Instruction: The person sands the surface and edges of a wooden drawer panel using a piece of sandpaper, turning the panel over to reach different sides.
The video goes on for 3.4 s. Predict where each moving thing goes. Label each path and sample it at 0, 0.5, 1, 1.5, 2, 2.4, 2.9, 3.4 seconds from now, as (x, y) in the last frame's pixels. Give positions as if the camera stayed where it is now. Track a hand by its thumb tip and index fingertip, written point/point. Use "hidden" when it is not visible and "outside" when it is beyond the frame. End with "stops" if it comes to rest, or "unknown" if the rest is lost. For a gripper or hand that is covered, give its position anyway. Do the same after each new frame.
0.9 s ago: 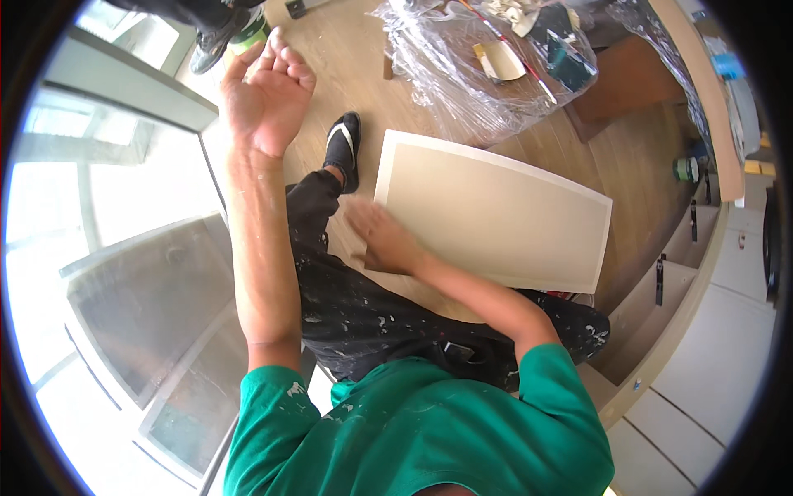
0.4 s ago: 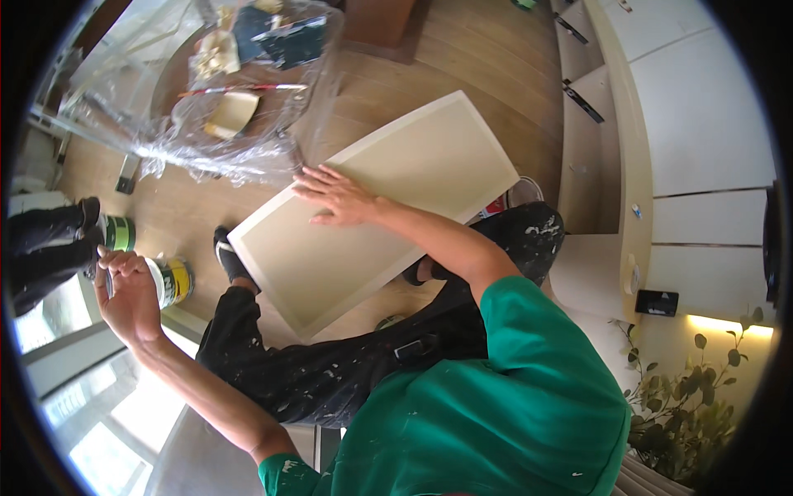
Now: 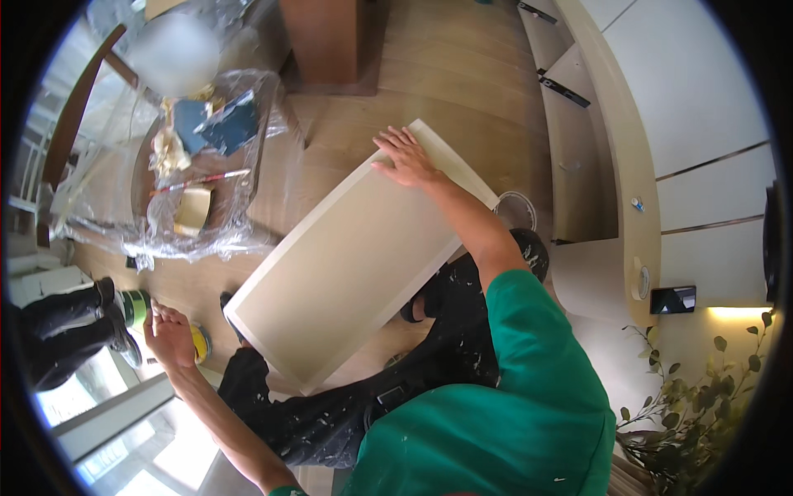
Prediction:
cream wooden drawer panel: (357, 258) (357, 258) (357, 258) (357, 258) (357, 258) (350, 260) (353, 258) (314, 289)
left hand: (149, 312)/(152, 300) (166, 302)/(169, 292) (122, 339)/(117, 322) (133, 347)/(130, 334) (162, 309)/(166, 296) (241, 302)/(247, 301) (238, 293)/(246, 291) (136, 307)/(142, 281)
right hand: (372, 168)/(374, 137) (465, 171)/(482, 156) (400, 275)/(396, 242) (368, 336)/(336, 340) (419, 286)/(377, 268) (414, 278)/(367, 279) (368, 215)/(370, 173) (235, 238)/(230, 226)

